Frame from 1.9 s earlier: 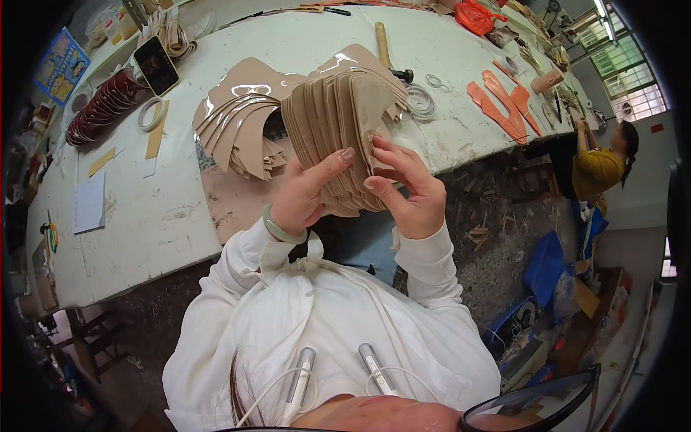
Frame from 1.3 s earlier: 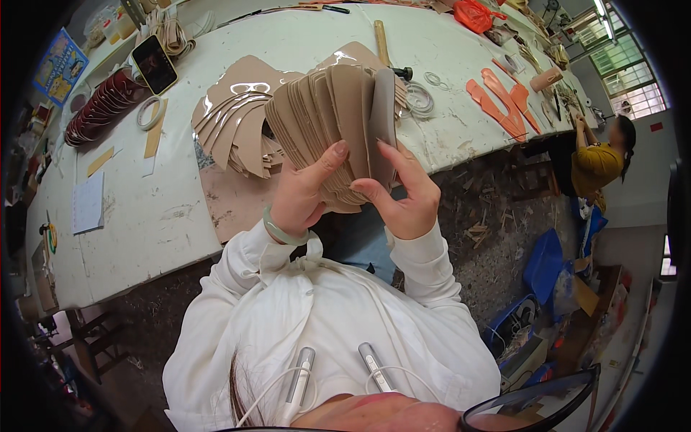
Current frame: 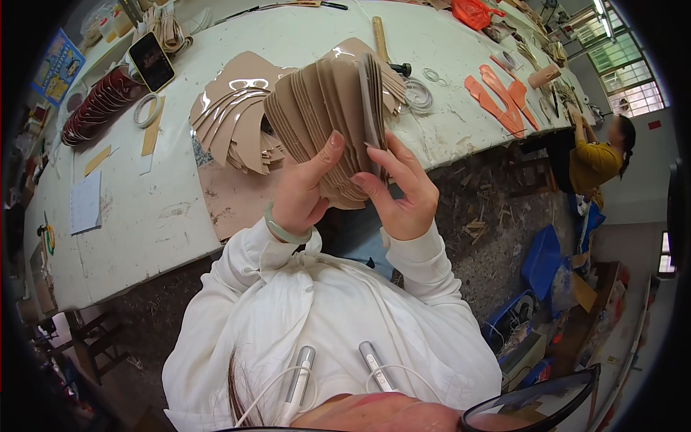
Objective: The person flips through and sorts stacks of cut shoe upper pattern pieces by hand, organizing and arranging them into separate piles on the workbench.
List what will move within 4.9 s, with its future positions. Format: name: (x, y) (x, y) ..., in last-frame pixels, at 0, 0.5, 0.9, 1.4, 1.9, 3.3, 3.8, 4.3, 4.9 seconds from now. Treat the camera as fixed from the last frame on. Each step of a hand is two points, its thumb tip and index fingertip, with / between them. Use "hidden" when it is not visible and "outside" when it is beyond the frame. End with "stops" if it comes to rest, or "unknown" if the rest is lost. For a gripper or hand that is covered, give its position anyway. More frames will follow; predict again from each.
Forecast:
stack of beige shoe upper pieces: (329, 121) (330, 121) (333, 126) (340, 126) (336, 123) (340, 125) (340, 124) (348, 136) (340, 135)
left hand: (337, 139)/(347, 121) (335, 136)/(349, 123) (317, 129)/(345, 122) (325, 131)/(357, 124) (329, 130)/(352, 122) unknown
right hand: (359, 179)/(369, 151) (361, 179)/(366, 155) (360, 182)/(369, 158) (359, 185)/(370, 160) (357, 184)/(360, 160) (344, 192)/(354, 158) (357, 190)/(361, 160) (349, 196)/(361, 167) (341, 217)/(359, 169)

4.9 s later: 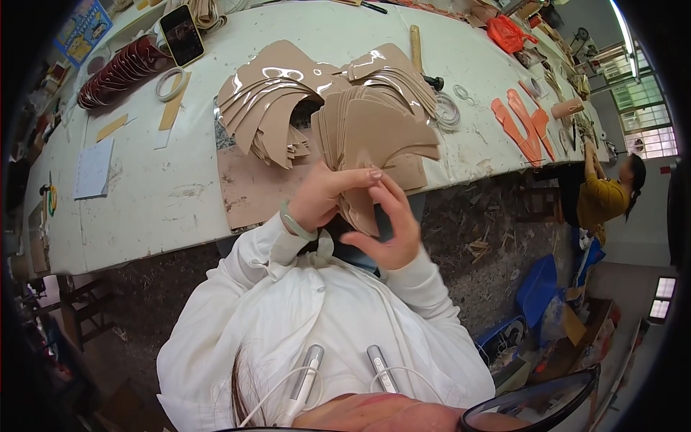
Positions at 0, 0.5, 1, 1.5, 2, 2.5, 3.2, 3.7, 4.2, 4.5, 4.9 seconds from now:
stack of beige shoe upper pieces: (369, 140) (374, 163) (160, 132) (149, 174) stops
stack of beige shoe upper pieces: (389, 69) (389, 69) (389, 69) (373, 72) (433, 76) (426, 129) (424, 118) (422, 164) (453, 210) (412, 156) (411, 145)
left hand: (366, 179)/(375, 164) (360, 202)/(369, 164) (170, 180)/(163, 154) (142, 196)/(128, 192) (253, 132)/(293, 129) (379, 151)/(384, 121) (406, 154)/(400, 125) (406, 170)/(416, 150) (412, 198)/(427, 182) (394, 161)/(404, 154) (389, 152)/(393, 138)
right hand: (359, 223)/(387, 178) (387, 167)/(409, 129) (398, 112)/(412, 62) (399, 95)/(402, 62) (436, 81)/(436, 63) (427, 142)/(438, 108) (413, 153)/(424, 121) (435, 136)/(418, 127) (432, 134)/(422, 137) (404, 164)/(423, 133) (390, 180)/(411, 146)

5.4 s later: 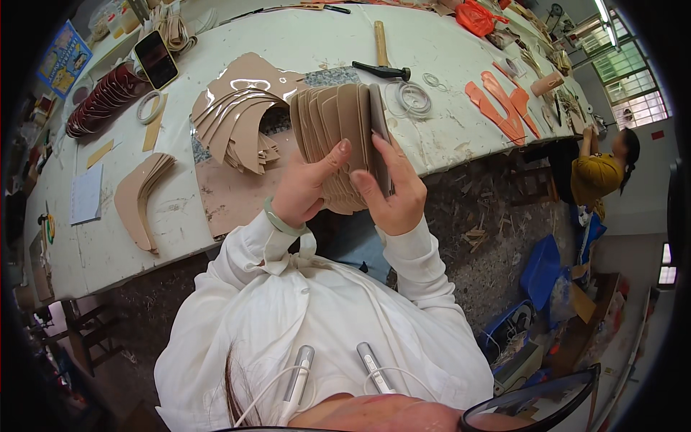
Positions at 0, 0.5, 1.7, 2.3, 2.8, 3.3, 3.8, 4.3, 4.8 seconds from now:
stack of beige shoe upper pieces: (340, 135) (338, 132) (344, 127) (342, 128) (345, 125) (348, 122) (346, 120) (363, 127) (388, 124)
left hand: (343, 146)/(350, 136) (335, 133)/(348, 136) (345, 146)/(354, 139) (337, 141)/(347, 139) (342, 135)/(353, 139) (344, 135)/(358, 138) (338, 129)/(358, 135) (344, 128)/(366, 138) (360, 140)/(383, 133)
right hand: (375, 167)/(377, 141) (359, 170)/(369, 139) (357, 176)/(380, 136) (366, 175)/(367, 145) (361, 184)/(363, 151) (358, 183)/(356, 146) (359, 181)/(351, 150) (375, 182)/(409, 147) (398, 183)/(428, 151)

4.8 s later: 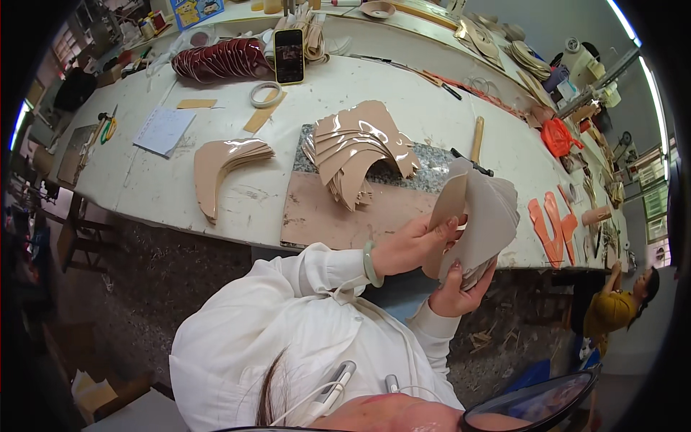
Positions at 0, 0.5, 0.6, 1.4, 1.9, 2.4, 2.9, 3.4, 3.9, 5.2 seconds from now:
stack of beige shoe upper pieces: (475, 219) (468, 216) (470, 216) (464, 216) (438, 193) (461, 244) (165, 138) (159, 180) stops
stack of glossy beige shoe upper pieces: (356, 146) (356, 146) (356, 146) (356, 146) (356, 146) (356, 146) (356, 146) (353, 146) (345, 154) (450, 193)
left hand: (453, 223)/(466, 223) (452, 233)/(464, 232) (451, 233)/(464, 233) (449, 239)/(462, 224) (435, 227)/(448, 214) (427, 266)/(434, 227) (159, 166)/(166, 158) (216, 151)/(202, 131) (359, 188)/(343, 152) (458, 225)/(472, 200)
right hand: (458, 267)/(489, 250) (447, 265)/(481, 252) (447, 265)/(480, 253) (434, 260)/(465, 245) (415, 266)/(429, 244) (449, 258)/(458, 226) (417, 136)/(419, 126) (383, 165)/(384, 104) (381, 161)/(366, 115) (441, 222)/(456, 198)

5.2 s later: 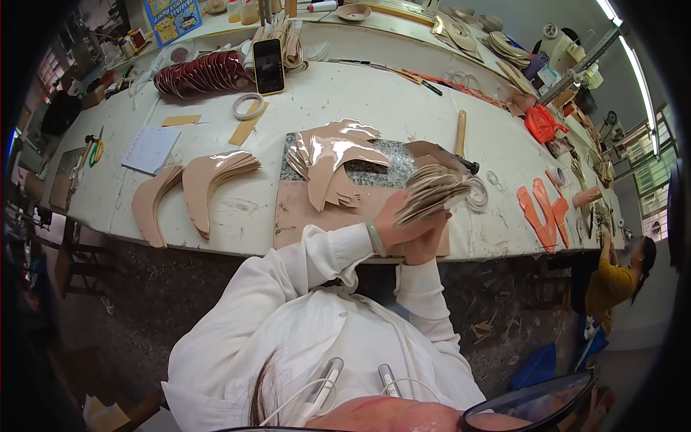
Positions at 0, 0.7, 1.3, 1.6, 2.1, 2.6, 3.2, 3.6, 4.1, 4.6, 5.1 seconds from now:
stack of glossy beige shoe upper pieces: (434, 189) (433, 221) (425, 237) (405, 221) (409, 186) (406, 184) (400, 182) (403, 183) stops
left hand: (445, 219)/(456, 194) (419, 235)/(425, 203) (407, 193)/(417, 179) (410, 233)/(420, 224) (409, 207)/(414, 195) (394, 200)/(400, 190) (394, 195)/(399, 186) (399, 199)/(402, 190) (402, 204)/(406, 193) (400, 201)/(404, 192) (396, 199)/(404, 194)
right hand: (429, 218)/(441, 193) (453, 215)/(444, 203) (463, 237)/(451, 204) (429, 207)/(422, 169) (411, 223)/(423, 198) (424, 216)/(432, 196) (408, 221)/(423, 198) (401, 226)/(421, 199) (407, 227)/(425, 202) (411, 226)/(423, 201) (415, 226)/(420, 204)

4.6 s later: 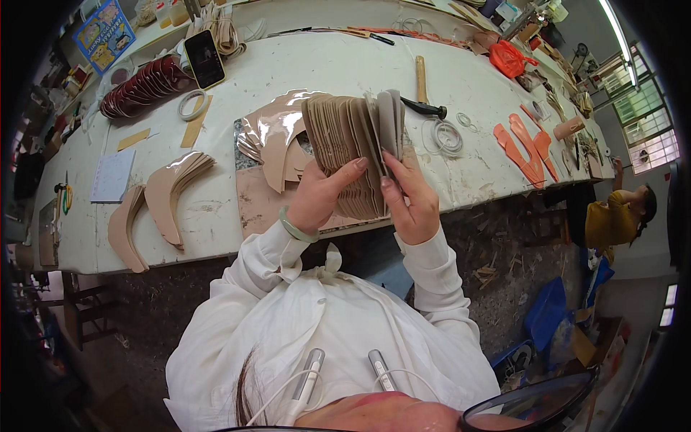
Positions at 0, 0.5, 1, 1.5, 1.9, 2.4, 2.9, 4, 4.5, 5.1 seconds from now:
stack of glossy beige shoe upper pieces: (354, 145) (358, 146) (362, 145) (366, 146) (365, 144) (360, 145) (369, 147) (379, 148) (406, 22) (357, 59)
left hand: (360, 164)/(364, 152) (356, 162)/(365, 154) (355, 159)/(367, 154) (354, 158)/(365, 155) (359, 161)/(372, 155) (342, 155)/(360, 153) (348, 159)/(367, 153) (345, 150)/(368, 157) (293, 151)/(314, 143) (273, 154)/(251, 132)
right hand: (378, 188)/(386, 159) (384, 187)/(384, 162) (384, 188)/(384, 168) (382, 186)/(386, 162) (383, 189)/(387, 157) (367, 197)/(373, 168) (372, 193)/(384, 167) (381, 195)/(387, 158) (406, 51)/(423, 25) (305, 124)/(290, 88)

